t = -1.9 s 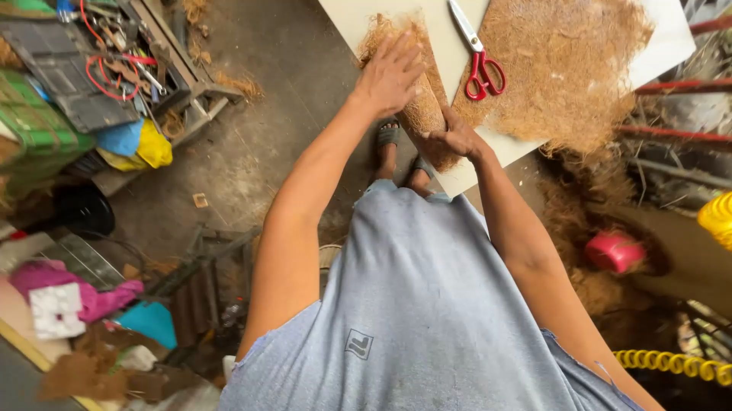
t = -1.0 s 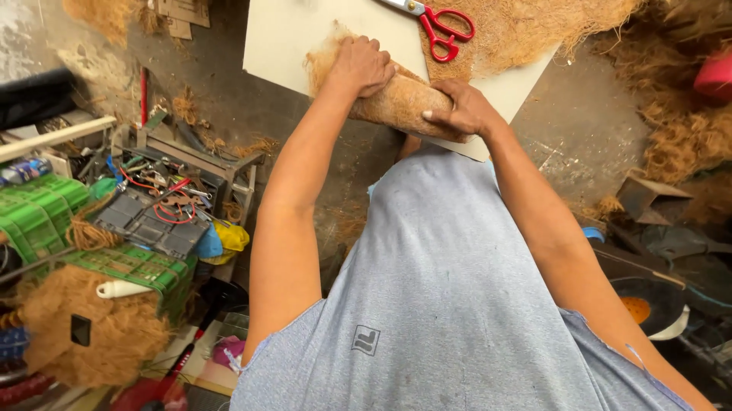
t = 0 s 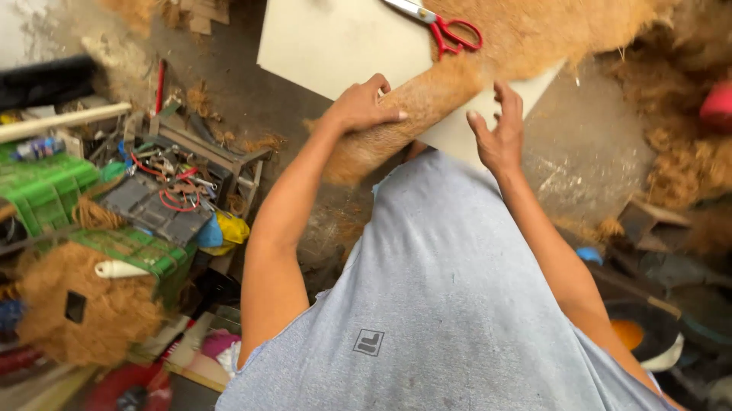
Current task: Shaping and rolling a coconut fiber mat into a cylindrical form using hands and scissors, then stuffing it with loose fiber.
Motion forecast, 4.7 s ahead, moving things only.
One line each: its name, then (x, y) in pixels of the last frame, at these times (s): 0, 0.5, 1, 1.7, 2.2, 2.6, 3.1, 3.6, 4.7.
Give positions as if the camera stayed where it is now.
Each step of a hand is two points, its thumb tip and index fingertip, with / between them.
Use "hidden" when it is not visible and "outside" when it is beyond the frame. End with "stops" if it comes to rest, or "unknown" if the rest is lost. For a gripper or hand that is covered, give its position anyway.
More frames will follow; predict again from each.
rolled brown coconut fiber mat: (400, 114) (383, 137) (391, 142) (427, 124) (432, 111) (438, 114) (436, 110) (437, 104) (441, 115)
left hand: (404, 116)/(385, 98) (367, 135)/(360, 120) (397, 136)/(370, 113) (425, 116)/(423, 93) (433, 108)/(425, 89) (435, 104)/(440, 94) (437, 99)/(429, 88) (428, 81)/(412, 77) (432, 88)/(413, 88)
right hand: (471, 114)/(495, 83) (380, 146)/(413, 73) (396, 164)/(400, 88) (434, 136)/(429, 83) (436, 160)/(458, 99) (438, 127)/(451, 90) (430, 144)/(452, 85) (426, 139)/(457, 84) (465, 140)/(471, 132)

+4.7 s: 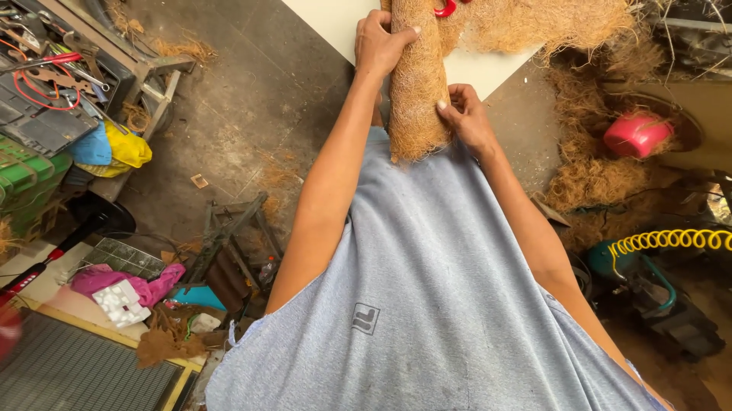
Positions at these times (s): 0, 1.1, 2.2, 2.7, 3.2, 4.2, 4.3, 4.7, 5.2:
rolled brown coconut fiber mat: (417, 66) (361, 37) (278, 86) (276, 20) (341, 2) (372, 27) (367, 25) (351, 28) (356, 28)
left hand: (416, 31)/(394, 25) (305, 41)/(275, 53) (379, 96)/(426, 94) (362, 113)/(325, 52) (367, 94)/(332, 51) (364, 70)/(368, 32) (380, 75)/(355, 25) (388, 77)/(328, 36) (389, 79)/(337, 39)
right hand: (437, 102)/(444, 95) (515, 64)/(498, 60) (419, 122)/(427, 98) (451, 112)/(467, 114) (414, 136)/(428, 108) (395, 107)/(430, 31) (404, 101)/(426, 36) (401, 132)/(391, 68) (399, 100)/(409, 81)

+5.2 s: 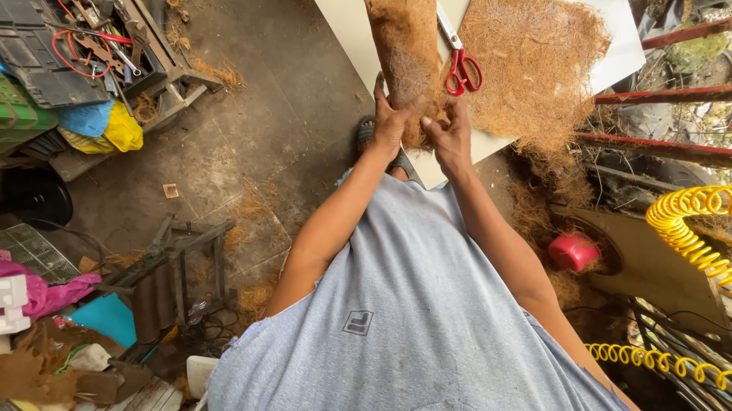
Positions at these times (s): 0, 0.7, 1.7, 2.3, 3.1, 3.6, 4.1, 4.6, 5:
rolled brown coconut fiber mat: (408, 59) (421, 67) (411, 112) (414, 82) (440, 31) (434, 58) (400, 55) (407, 84) (402, 88)
left hand: (422, 100)/(384, 71) (425, 136)/(416, 99) (388, 142)/(390, 107) (389, 64)/(375, 53) outside (444, 38)/(431, 5) (362, 46)/(358, 44) (388, 93)/(388, 89) (397, 118)/(382, 108)
right hand: (425, 117)/(436, 106) (442, 90)/(471, 56) (439, 102)/(449, 106) (446, 100)/(443, 122) (443, 27)/outside (435, 44)/(451, 11) (450, 97)/(465, 73) (427, 89)/(448, 105) (420, 95)/(431, 103)

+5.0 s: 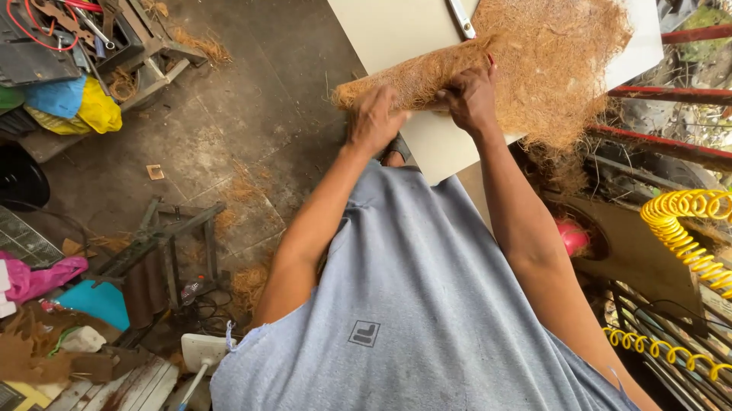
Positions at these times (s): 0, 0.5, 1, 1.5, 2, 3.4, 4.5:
rolled brown coconut fiber mat: (416, 82) (431, 78) (455, 41) (456, 46) (437, 64) (400, 83) (458, 85)
left hand: (409, 113)/(394, 103) (419, 114)/(403, 63) (458, 111)/(398, 60) (453, 131)/(415, 53) (448, 126)/(436, 85) (419, 107)/(411, 80) (467, 103)/(457, 71)
right hand: (435, 90)/(446, 99) (445, 99)/(467, 70) (476, 90)/(475, 67) (448, 96)/(482, 50) (479, 93)/(481, 56) (456, 156)/(458, 138) (474, 169)/(492, 114)

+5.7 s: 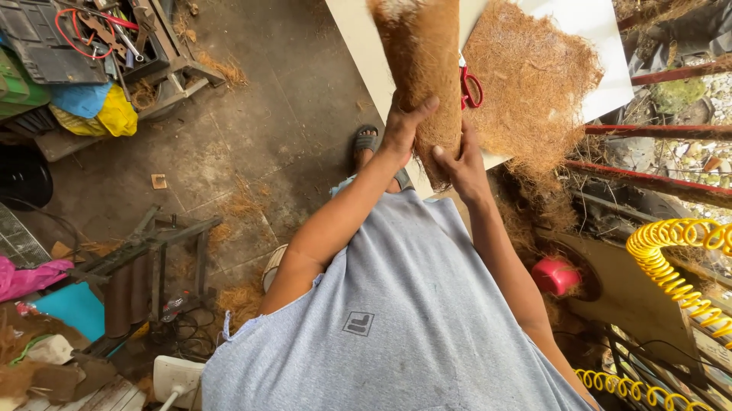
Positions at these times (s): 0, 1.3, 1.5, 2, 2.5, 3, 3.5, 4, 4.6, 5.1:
rolled brown coconut fiber mat: (427, 78) (425, 87) (429, 88) (412, 113) (417, 122) (411, 125) (419, 101) (444, 95) (413, 97) (406, 64)
left hand: (448, 93)/(418, 71) (394, 86)/(428, 70) (399, 84)/(438, 74) (403, 144)/(432, 123) (418, 141)/(421, 136) (405, 114)/(374, 127) (426, 111)/(390, 76) (448, 102)/(404, 29) (422, 84)/(374, 65) (418, 43)/(372, 35)
right hand: (433, 144)/(455, 109) (472, 170)/(471, 164) (494, 148)/(507, 134) (453, 160)/(462, 150) (446, 133)/(458, 116) (436, 149)/(452, 129) (437, 151)/(461, 117) (453, 134)/(473, 95) (503, 121)/(491, 106) (480, 163)/(488, 156)

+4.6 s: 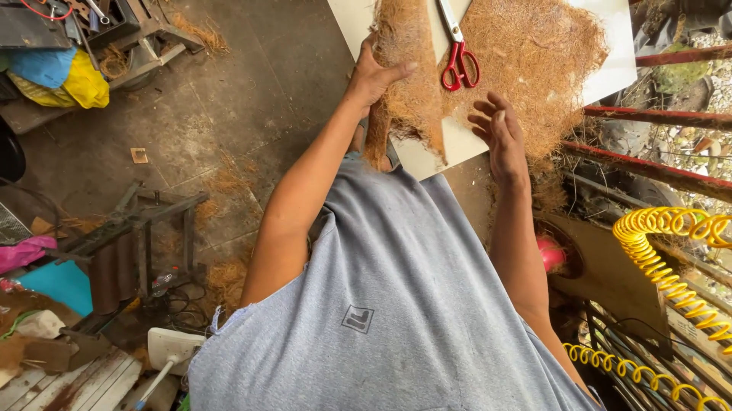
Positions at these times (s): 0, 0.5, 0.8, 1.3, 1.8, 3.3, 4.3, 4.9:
rolled brown coconut fiber mat: (404, 78) (398, 40) (393, 23) (392, 22) (391, 3) (437, 41) (425, 35) (420, 73)
left hand: (414, 65)/(363, 40) (410, 17)/(361, 5) (417, 5)/outside outside outside (478, 55)/outside (457, 51)/outside (434, 45)/outside
right hand: (499, 111)/(487, 92) (473, 150)/(482, 142) (453, 146)/(464, 140) (428, 11)/outside outside (457, 55)/(465, 51) (503, 37)/outside (563, 24)/(580, 19)

